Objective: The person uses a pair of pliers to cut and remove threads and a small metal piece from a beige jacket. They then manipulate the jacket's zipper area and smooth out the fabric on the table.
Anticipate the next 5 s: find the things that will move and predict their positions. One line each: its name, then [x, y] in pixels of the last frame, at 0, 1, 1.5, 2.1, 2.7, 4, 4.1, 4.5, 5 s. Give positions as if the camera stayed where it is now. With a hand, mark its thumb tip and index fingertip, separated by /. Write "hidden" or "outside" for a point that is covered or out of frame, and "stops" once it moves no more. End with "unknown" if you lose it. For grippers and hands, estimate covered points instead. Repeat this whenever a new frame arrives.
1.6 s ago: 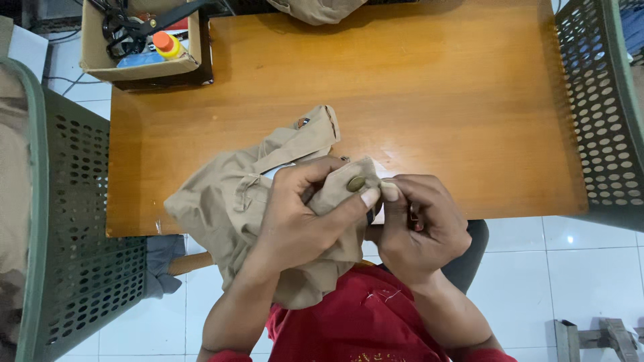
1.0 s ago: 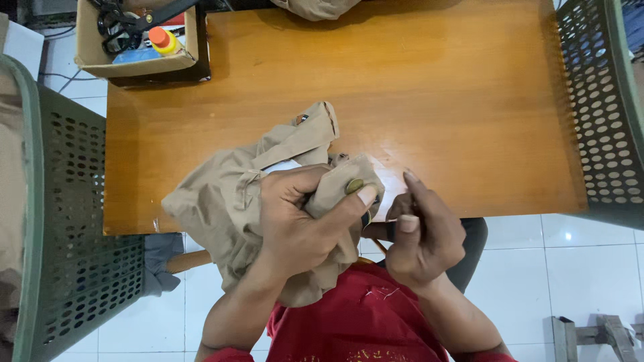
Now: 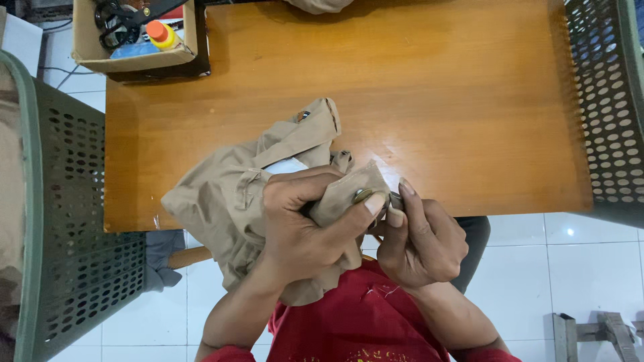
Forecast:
beige garment with zipper: [260, 198] [261, 201] [263, 201] [265, 201] [265, 201] [264, 198] [266, 197] [272, 201] [263, 202]
red thread snips: [397, 205] [399, 206] [414, 200] [410, 198] [409, 199] [415, 221] [414, 222] [412, 220] [406, 225]
left hand: [378, 194]/[352, 221] [378, 194]/[351, 224] [379, 191]/[383, 177] [383, 203]/[390, 187] [386, 203]/[391, 187] [347, 219]/[352, 208] [343, 222]/[355, 222] [322, 195]/[325, 195] [358, 212]/[360, 195]
right hand: [402, 211]/[407, 189] [404, 211]/[408, 189] [417, 204]/[424, 181] [416, 205]/[421, 180] [414, 206]/[422, 180] [384, 206]/[383, 207] [390, 202]/[381, 207] [385, 200]/[383, 204] [364, 217]/[373, 212]

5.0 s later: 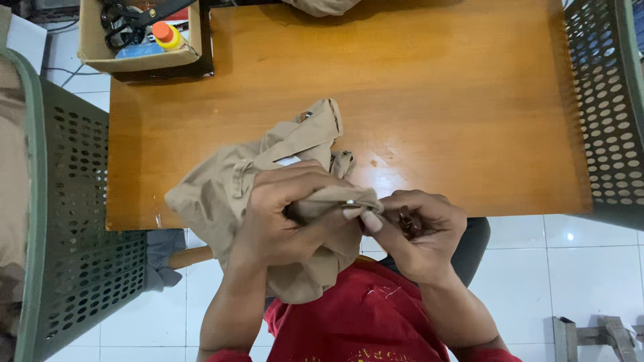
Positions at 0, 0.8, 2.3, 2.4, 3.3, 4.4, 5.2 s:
beige garment with zipper: [268, 199] [266, 199] [317, 185] [316, 180] [314, 174] [342, 155] [338, 154]
red thread snips: [409, 223] [430, 220] [474, 141] [458, 122] [384, 213] hidden [488, 143]
left hand: [362, 209]/[364, 192] [347, 192]/[343, 179] [263, 69]/[213, 21] [289, 186]/[313, 214] [253, 182]/[251, 147] [267, 144]/[252, 139] [270, 190]/[278, 174]
right hand: [367, 215]/[375, 211] [394, 205]/[395, 214] [437, 157]/[428, 146] [419, 140]/[414, 127] [359, 196]/[368, 202] [453, 96]/[442, 110] [479, 141]/[500, 136]

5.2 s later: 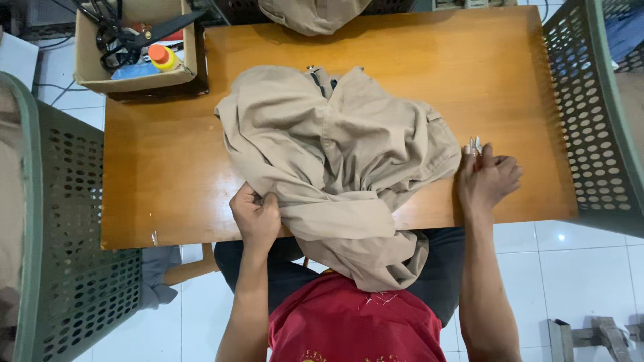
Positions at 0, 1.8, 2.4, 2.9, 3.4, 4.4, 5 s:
beige garment with zipper: [332, 166] [343, 173] [334, 200] [325, 188] [318, 201] [312, 180] [322, 177]
left hand: [266, 203]/[273, 187] [147, 203]/[148, 192] [190, 212]/[201, 205] [110, 154]/[112, 160] [191, 205]/[150, 179] [333, 235]/[316, 178] [342, 240]/[331, 180]
right hand: [467, 151]/[487, 146] [553, 84]/[560, 92] [487, 243]/[469, 208] [518, 190]/[539, 173] [500, 216]/[485, 200] [414, 131]/[427, 127] [384, 177]/[385, 163]

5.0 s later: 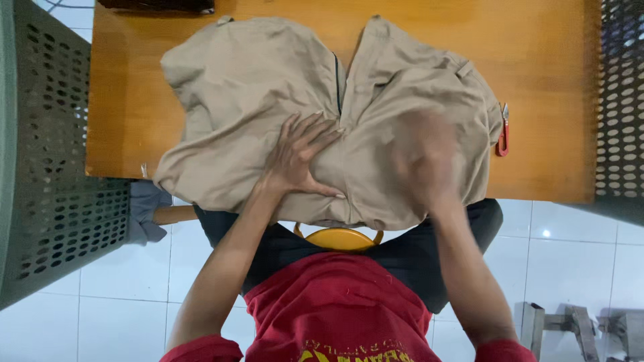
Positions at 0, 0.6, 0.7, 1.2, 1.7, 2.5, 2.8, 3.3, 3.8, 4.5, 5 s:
red thread snips: [503, 131] [503, 131] [503, 131] [503, 131] [505, 122] [431, 194] [405, 195] [401, 196] [403, 199] [399, 195] [545, 134]
left hand: [344, 199]/[341, 133] [345, 198]/[339, 134] [345, 197]/[339, 134] [343, 187]/[337, 130] [340, 173]/[336, 149] [356, 151]/[356, 154] [367, 167]/[366, 168] [379, 170]/[375, 180] [382, 176]/[379, 184] [382, 168]/[380, 178] [372, 145]/[367, 167]
right hand: [400, 137]/[404, 120] [337, 166]/[342, 159] [338, 165]/[341, 160] [409, 142]/[406, 145] [509, 126]/[511, 131] [424, 184]/[436, 173] [410, 198]/[412, 176] [405, 206]/[414, 191] [408, 207]/[414, 194] [405, 200]/[412, 189] [543, 132]/[531, 143]

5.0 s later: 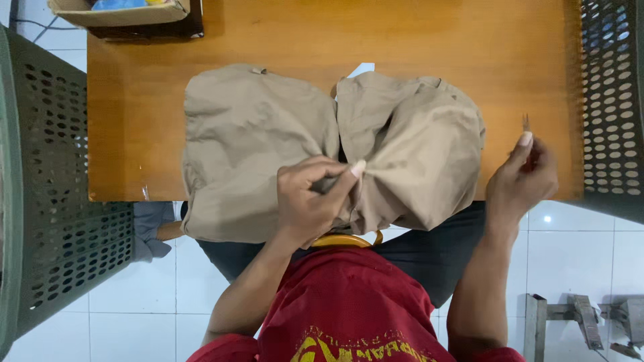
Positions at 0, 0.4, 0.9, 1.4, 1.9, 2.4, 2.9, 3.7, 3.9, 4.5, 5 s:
beige garment with zipper: [330, 151] [332, 153] [333, 152] [331, 152] [328, 154] [328, 154] [325, 154] [324, 149] [325, 147] [319, 140] [301, 132]
red thread snips: [527, 139] [502, 141] [495, 139] stops
left hand: [360, 165]/[356, 185] [350, 137]/[347, 143] [345, 116]/[342, 125] [338, 113]/[345, 118] [368, 218]/[351, 194] [365, 214]/[364, 208] [330, 154]/[333, 155] [318, 155]/[310, 171] [287, 134]/[296, 164] [256, 51]/[261, 84] [151, 26]/[166, 45]
right hand: [526, 137]/[515, 147] [502, 133]/[509, 136] [500, 142]/[500, 148] [356, 178]/[358, 177] [384, 189]/[377, 195] [393, 196]/[387, 207] [355, 191]/[375, 159] [407, 149]/[403, 150] [400, 148]/[399, 147] [409, 186]/[419, 177] [410, 114]/[411, 124]

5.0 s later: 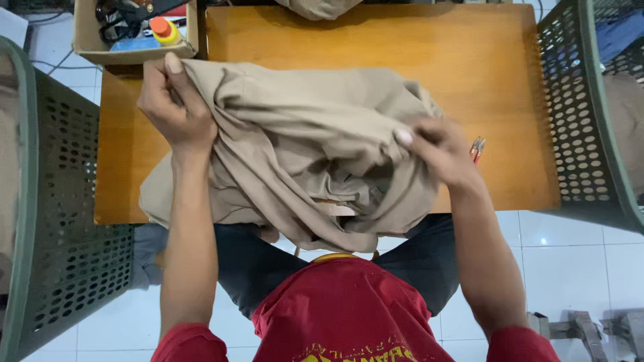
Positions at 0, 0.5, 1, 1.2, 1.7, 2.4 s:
left hand: [175, 63]/[185, 79] [203, 54]/[200, 46] [299, 122]/[289, 116] [302, 141]/[292, 137] [305, 105]/[310, 115] [317, 121]/[313, 91]
right hand: [399, 134]/[400, 143] [369, 165]/[388, 143] [437, 139]/[425, 126] [434, 101]/[420, 81] [354, 135]/[356, 124] [339, 138]/[338, 139]

